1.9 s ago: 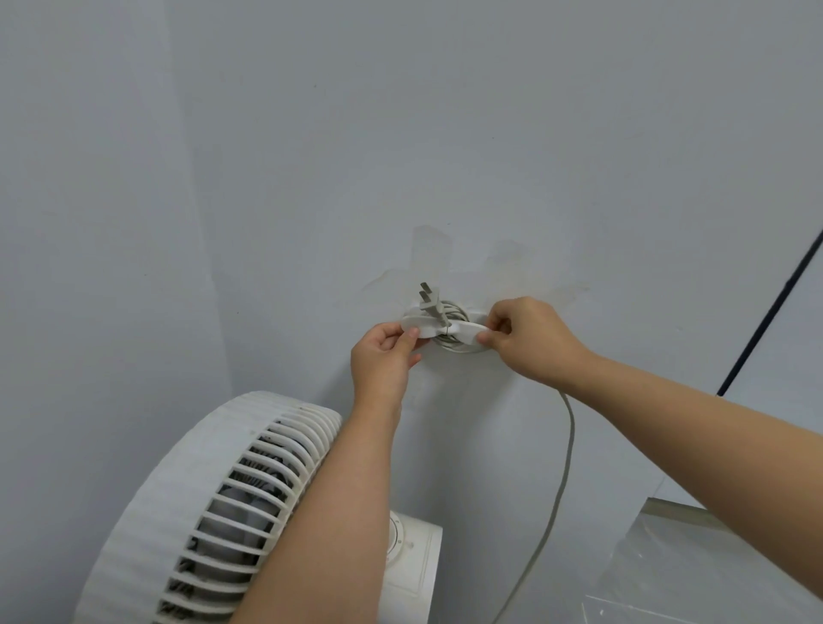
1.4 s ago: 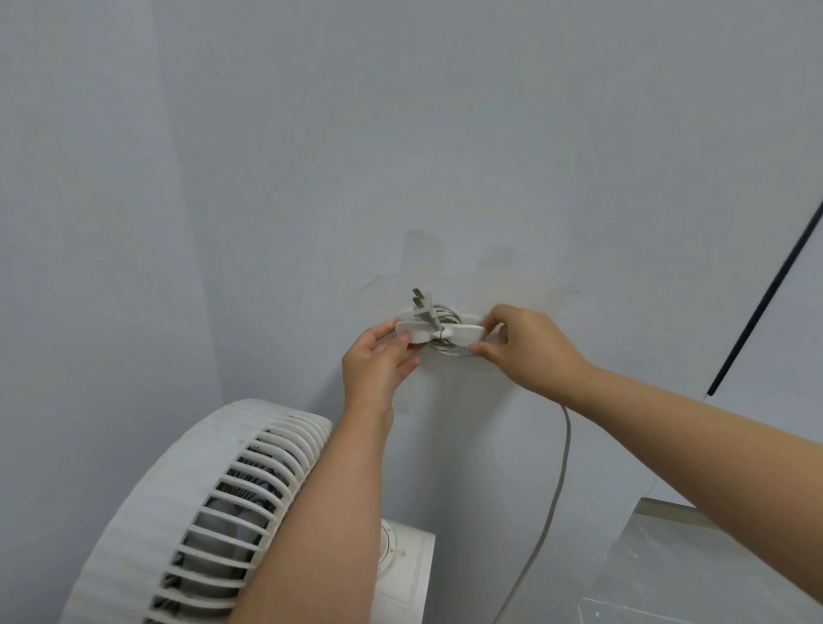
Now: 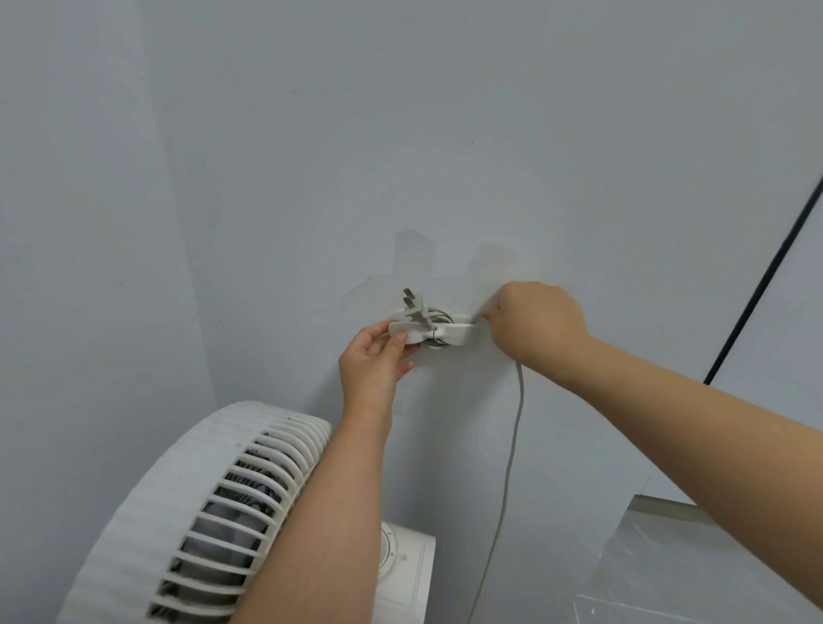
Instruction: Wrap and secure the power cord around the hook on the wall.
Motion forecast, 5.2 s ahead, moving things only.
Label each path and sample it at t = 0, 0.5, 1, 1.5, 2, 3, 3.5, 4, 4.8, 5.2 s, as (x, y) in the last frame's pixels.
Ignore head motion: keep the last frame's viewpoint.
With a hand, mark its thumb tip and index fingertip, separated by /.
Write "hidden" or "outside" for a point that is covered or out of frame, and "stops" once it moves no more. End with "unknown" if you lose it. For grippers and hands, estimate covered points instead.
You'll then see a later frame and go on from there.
left hand: (401, 333)/(399, 321) (405, 338)/(409, 366) (478, 388)/(499, 382) (432, 334)/(432, 345) (405, 326)/(381, 281) (404, 316)/(402, 290) (439, 323)/(409, 294) (491, 375)/(432, 285) (403, 324)/(406, 284) (409, 319)/(412, 296)
right hand: (498, 306)/(504, 319) (493, 307)/(484, 319) (476, 299)/(478, 310) (468, 303)/(472, 322) (451, 336)/(441, 310) (450, 324)/(446, 325) (452, 325)/(441, 321) stops

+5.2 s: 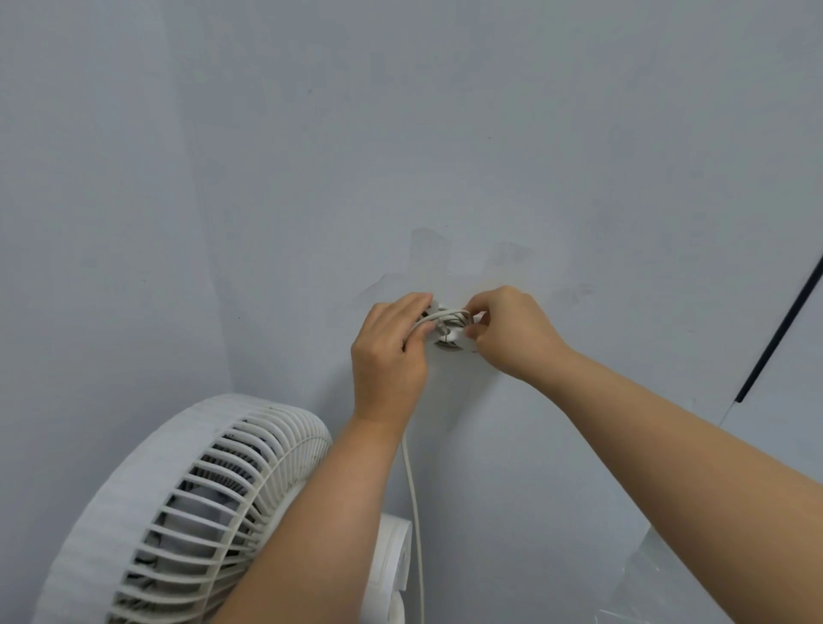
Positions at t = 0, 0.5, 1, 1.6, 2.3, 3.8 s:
left hand: (422, 320)/(426, 296) (418, 306)/(440, 297) (411, 320)/(428, 320) (413, 310)/(419, 312) (407, 320)/(409, 315) (420, 362)/(421, 352)
right hand: (473, 324)/(459, 321) (472, 325)/(459, 322) (471, 327)/(457, 323) (476, 329)/(459, 325) (475, 328)/(459, 322) (507, 342)/(485, 317)

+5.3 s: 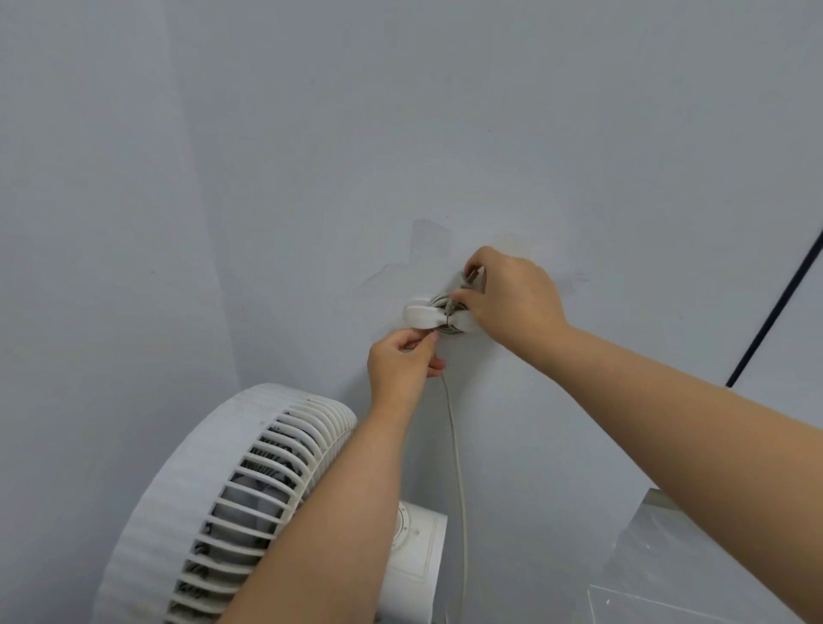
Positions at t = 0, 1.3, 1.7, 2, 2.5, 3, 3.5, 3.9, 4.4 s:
left hand: (433, 334)/(436, 339) (413, 333)/(433, 334) (414, 334)/(431, 337) (416, 336)/(429, 327) (402, 329)/(417, 305) (408, 362)/(396, 311) (419, 356)/(420, 300) stops
right hand: (451, 286)/(467, 270) (481, 379)/(491, 336) (481, 379)/(478, 309) (482, 372)/(478, 326) (488, 357)/(477, 330) (497, 353)/(480, 328) (496, 356)/(480, 331) (489, 366)/(474, 323) (488, 349)/(486, 310)

